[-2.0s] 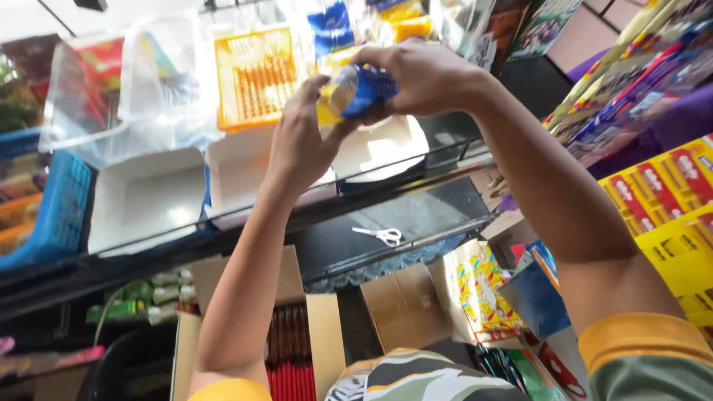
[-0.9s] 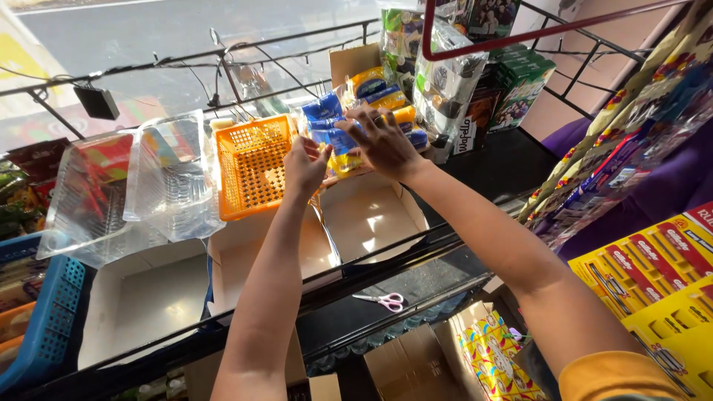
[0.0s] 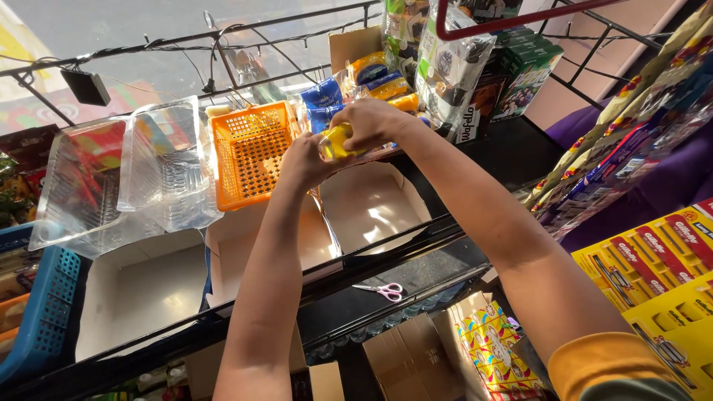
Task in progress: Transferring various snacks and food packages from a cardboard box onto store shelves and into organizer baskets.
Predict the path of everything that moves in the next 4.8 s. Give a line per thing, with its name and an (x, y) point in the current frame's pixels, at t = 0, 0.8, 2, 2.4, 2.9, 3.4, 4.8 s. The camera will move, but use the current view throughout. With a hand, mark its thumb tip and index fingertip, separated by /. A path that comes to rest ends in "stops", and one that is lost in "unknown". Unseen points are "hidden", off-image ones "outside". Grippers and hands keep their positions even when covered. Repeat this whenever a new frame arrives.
blue and yellow wrapped cake pack: (338, 141) (336, 141) (342, 138) (343, 130) (344, 140) (326, 115) (346, 147)
blue and yellow wrapped cake pack: (418, 125) (418, 125) (371, 87) (380, 89) (383, 93) (361, 126) (383, 128)
left hand: (351, 162)/(331, 143) (317, 149)/(314, 131) (342, 155)/(323, 126) (340, 121)/(326, 102) (353, 134)/(345, 105) (336, 130)/(332, 99) (356, 146)/(340, 109)
right hand: (351, 147)/(336, 128) (349, 146)/(337, 121) (355, 112)/(387, 68) (368, 110)/(411, 76) (370, 107)/(406, 75) (357, 142)/(365, 106) (387, 135)/(388, 111)

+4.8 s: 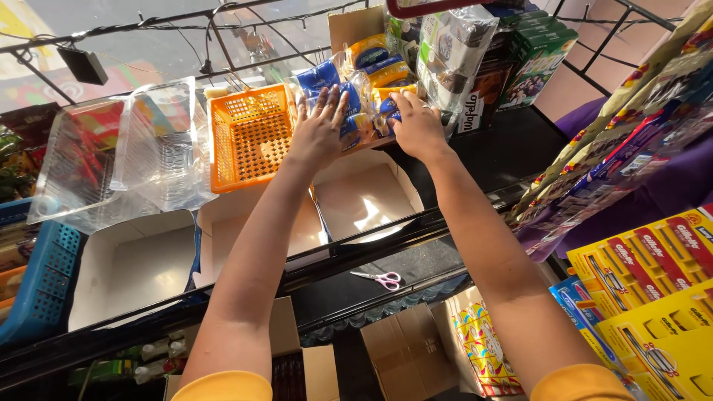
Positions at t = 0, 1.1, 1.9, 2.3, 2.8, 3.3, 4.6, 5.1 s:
left hand: (361, 130)/(345, 88) outside (265, 383)/(248, 390) (237, 382)/(236, 380) (236, 374)/(233, 376) (240, 372)/(243, 369) outside outside
right hand: (395, 119)/(398, 93) outside (268, 390)/(235, 397) (260, 375)/(233, 383) (255, 373)/(234, 376) (270, 393)/(224, 393) outside outside

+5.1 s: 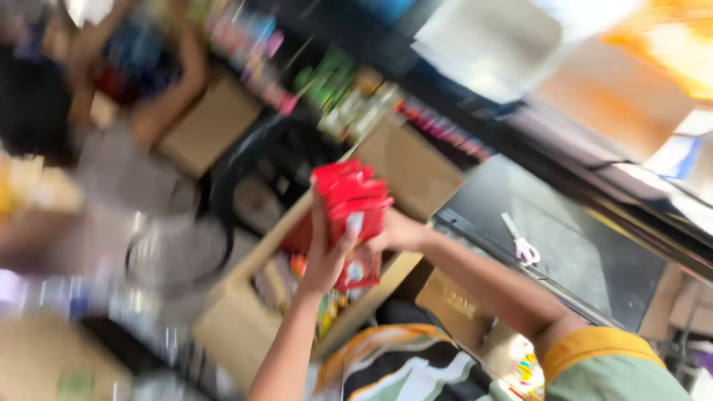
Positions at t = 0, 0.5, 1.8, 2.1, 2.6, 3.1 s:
stack of red snack packets: (352, 212) outside (687, 30) stops
left hand: (350, 228)/(321, 186) outside/(677, 37) (643, 131)/(658, 72) (649, 125)/(652, 71) (695, 92)/(702, 54) (678, 90)/(682, 60)
right hand: (361, 252)/(343, 219) (694, 106)/(669, 97) (635, 2)/(652, 7) outside/(679, 10) (685, 1)/(694, 23) (669, 33)/(690, 35)

